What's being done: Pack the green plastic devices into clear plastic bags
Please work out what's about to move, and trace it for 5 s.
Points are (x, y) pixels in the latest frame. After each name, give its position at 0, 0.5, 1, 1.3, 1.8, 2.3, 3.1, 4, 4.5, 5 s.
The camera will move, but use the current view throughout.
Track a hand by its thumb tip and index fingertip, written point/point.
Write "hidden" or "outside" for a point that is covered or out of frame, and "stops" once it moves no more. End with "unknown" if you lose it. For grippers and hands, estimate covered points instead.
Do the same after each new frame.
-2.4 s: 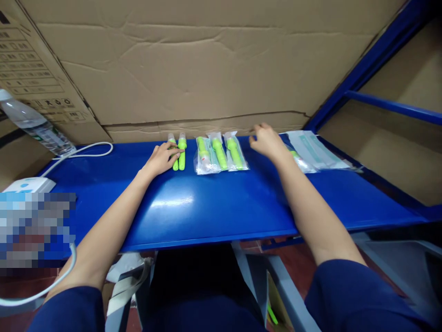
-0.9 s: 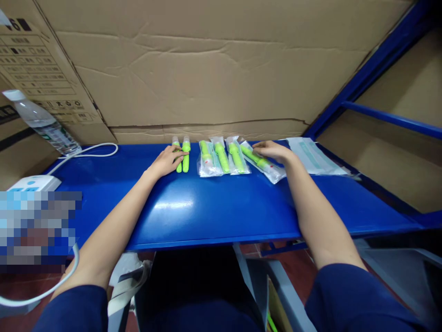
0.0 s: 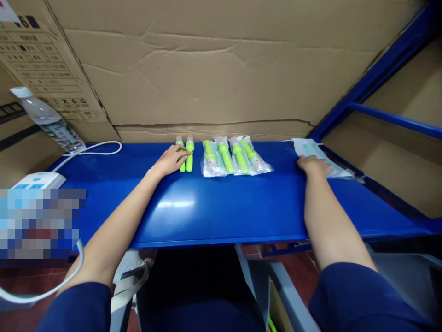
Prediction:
green plastic device with clear cap: (181, 154) (181, 154) (178, 155) (177, 154) (175, 154) (181, 148) (209, 152) (240, 124) (222, 140) (226, 152)
clear plastic bag with green label: (312, 158) (273, 157) (273, 160) (269, 155) (220, 139) (203, 157) (204, 158) (210, 162) (176, 161) (175, 165)
clear plastic bag with green label: (327, 160) (286, 154) (284, 154) (285, 155) stops
left hand: (186, 157)/(192, 154) (186, 157)/(192, 154) (181, 157)/(179, 148) (180, 157)/(175, 148) (176, 155)/(173, 146) (182, 151)/(179, 136) (206, 154)/(201, 136) (216, 174)/(217, 149) (182, 154)/(187, 148) (198, 158)/(190, 144)
right hand: (301, 157)/(309, 157) (272, 152)/(281, 149) (262, 152)/(274, 154) (264, 150)/(272, 151) (229, 146)/(220, 146) (224, 156)/(211, 140) (218, 156)/(214, 140) (239, 137)/(245, 128) (228, 150)/(228, 137) (234, 158)/(234, 147)

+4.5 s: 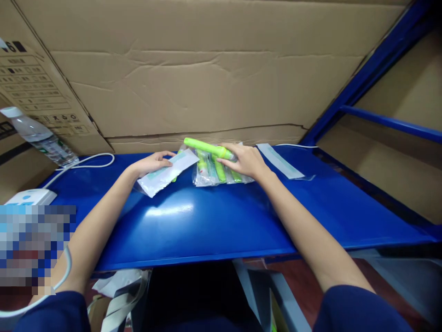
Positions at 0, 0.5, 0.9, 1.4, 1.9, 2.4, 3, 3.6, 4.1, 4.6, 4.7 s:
green plastic device with clear cap: (213, 149) (218, 161) (217, 163) (203, 170) (192, 173) (191, 170) (192, 170) (188, 170) stops
green plastic device with clear cap: (178, 164) (178, 164) (188, 162) stops
clear plastic bag with green label: (168, 172) (168, 176) (160, 175) (159, 178) (160, 172) (157, 176) (161, 175) (164, 179) (164, 177) stops
left hand: (173, 165)/(179, 158) (190, 168)/(183, 154) (186, 175)/(184, 159) (186, 179)/(189, 164) (182, 181)/(191, 162) (183, 175)/(187, 166) (182, 170)/(189, 166) (182, 187)/(192, 164) (186, 175)/(190, 164) stops
right hand: (219, 159)/(219, 146) (226, 167)/(226, 156) (228, 169)/(224, 157) (214, 178)/(209, 162) (207, 174)/(210, 171) (204, 164)/(211, 168) (207, 171)/(202, 165) (206, 161)/(208, 166) (204, 166)/(202, 164) (205, 169)/(209, 165) (205, 169)/(208, 165)

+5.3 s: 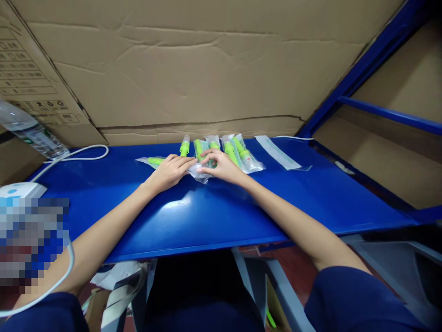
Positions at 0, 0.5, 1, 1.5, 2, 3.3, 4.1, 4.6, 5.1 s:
green plastic device with clear cap: (173, 166) (166, 163) (172, 167) (173, 172) (171, 169) (174, 169) (180, 164) (160, 153) (154, 154)
green plastic device with clear cap: (184, 150) (184, 150) (184, 150) (184, 150) (184, 150) (184, 150) (184, 150) (184, 150) (167, 151)
clear plastic bag with green label: (172, 167) (166, 163) (172, 167) (173, 173) (172, 170) (175, 170) (181, 164) (162, 153) (155, 154)
left hand: (190, 171)/(197, 161) (186, 163)/(193, 155) (192, 168)/(201, 166) (198, 175)/(203, 166) (195, 166)/(197, 168) (200, 174)/(201, 161) (179, 169)/(180, 157) (159, 155)/(156, 151) (159, 154)/(148, 156)
right hand: (196, 171)/(201, 167) (207, 156)/(201, 155) (204, 158)/(207, 161) (198, 163)/(207, 164) (200, 156)/(201, 161) (196, 168)/(196, 162) (202, 165)/(198, 150) (207, 157)/(205, 142) (211, 155)/(208, 144)

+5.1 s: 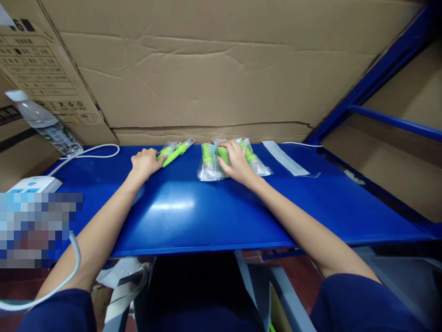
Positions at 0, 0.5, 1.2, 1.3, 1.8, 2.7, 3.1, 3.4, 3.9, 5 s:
green plastic device with clear cap: (163, 155) (169, 160) (184, 164) (182, 164) (171, 158) (166, 158) (159, 159) (176, 160) (173, 158) (178, 157)
green plastic device with clear cap: (178, 152) (193, 156) stops
clear plastic bag with green label: (164, 155) (169, 161) (184, 166) (183, 166) (171, 160) (169, 158) (162, 159) (175, 163) (173, 159) (178, 159)
clear plastic bag with green label: (285, 159) (285, 159) (284, 158) (284, 158) (279, 154) (275, 143) (275, 142) (276, 142) (273, 143) (258, 129)
left hand: (168, 155)/(157, 157) (172, 157)/(170, 150) (187, 162)/(186, 157) (186, 162)/(185, 157) (171, 160)/(176, 157) (155, 162)/(167, 153) (170, 154)/(169, 154) (183, 161)/(185, 161) (174, 158)/(176, 147) (178, 158)/(184, 157)
right hand: (219, 158)/(217, 147) (229, 149)/(228, 143) (275, 156)/(282, 154) (275, 154)/(283, 152) (288, 153)/(285, 145) (286, 142)/(282, 135) (285, 142)/(281, 134) (286, 141)/(282, 134) (288, 130)/(279, 127) (268, 115)/(263, 122)

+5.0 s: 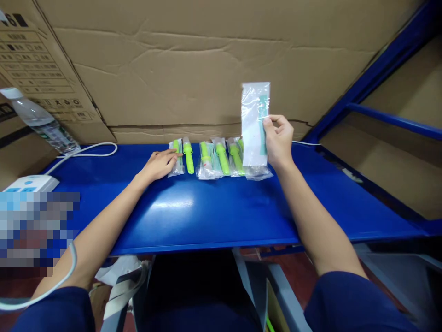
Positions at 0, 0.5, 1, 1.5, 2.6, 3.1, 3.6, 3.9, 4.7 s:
green plastic device with clear cap: (175, 156) (166, 167) (172, 165) (173, 162) (173, 155) stops
green plastic device with clear cap: (189, 156) (189, 156) (189, 156) (189, 156) (188, 147) (218, 153) (231, 177) (223, 174) (209, 171)
clear plastic bag with green label: (175, 158) (168, 169) (172, 166) (174, 163) (173, 155) stops
clear plastic bag with green label: (256, 127) (259, 128) (246, 145) (216, 165) (177, 164) (177, 169) (167, 167) (164, 167) (170, 168)
left hand: (176, 156)/(182, 155) (165, 169)/(167, 163) (169, 156)/(162, 167) (174, 153)/(166, 149) (149, 153)/(151, 150) (192, 191)/(197, 169) (196, 180)/(191, 160) (192, 185)/(192, 161) (194, 173)/(201, 159)
right hand: (265, 114)/(261, 120) (267, 117)/(266, 123) (249, 131)/(250, 132) (217, 152)/(218, 149) (186, 145)/(189, 144) (212, 159)/(209, 154) (219, 183)/(212, 172) (213, 179)/(209, 171) (208, 166)/(205, 167)

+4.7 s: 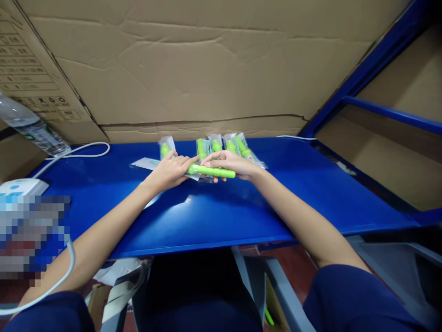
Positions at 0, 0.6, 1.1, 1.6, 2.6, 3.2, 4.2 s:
green plastic device with clear cap: (203, 171) (185, 163) (175, 168) (173, 166) (179, 171) (176, 171) (183, 158)
clear plastic bag with green label: (164, 168) (159, 166) (170, 168) (171, 168) (175, 172) (171, 170) (181, 159)
left hand: (190, 172)/(197, 158) (187, 167)/(190, 155) (192, 172)/(198, 163) (194, 168)/(198, 156) (197, 172)/(198, 170) (195, 171)/(197, 169) (149, 303)/(158, 286)
right hand: (203, 165)/(201, 166) (201, 168)/(209, 162) (200, 171)/(202, 169) (205, 164)/(207, 162) (202, 162)/(202, 161) (191, 179)/(188, 171) (184, 174)/(180, 160)

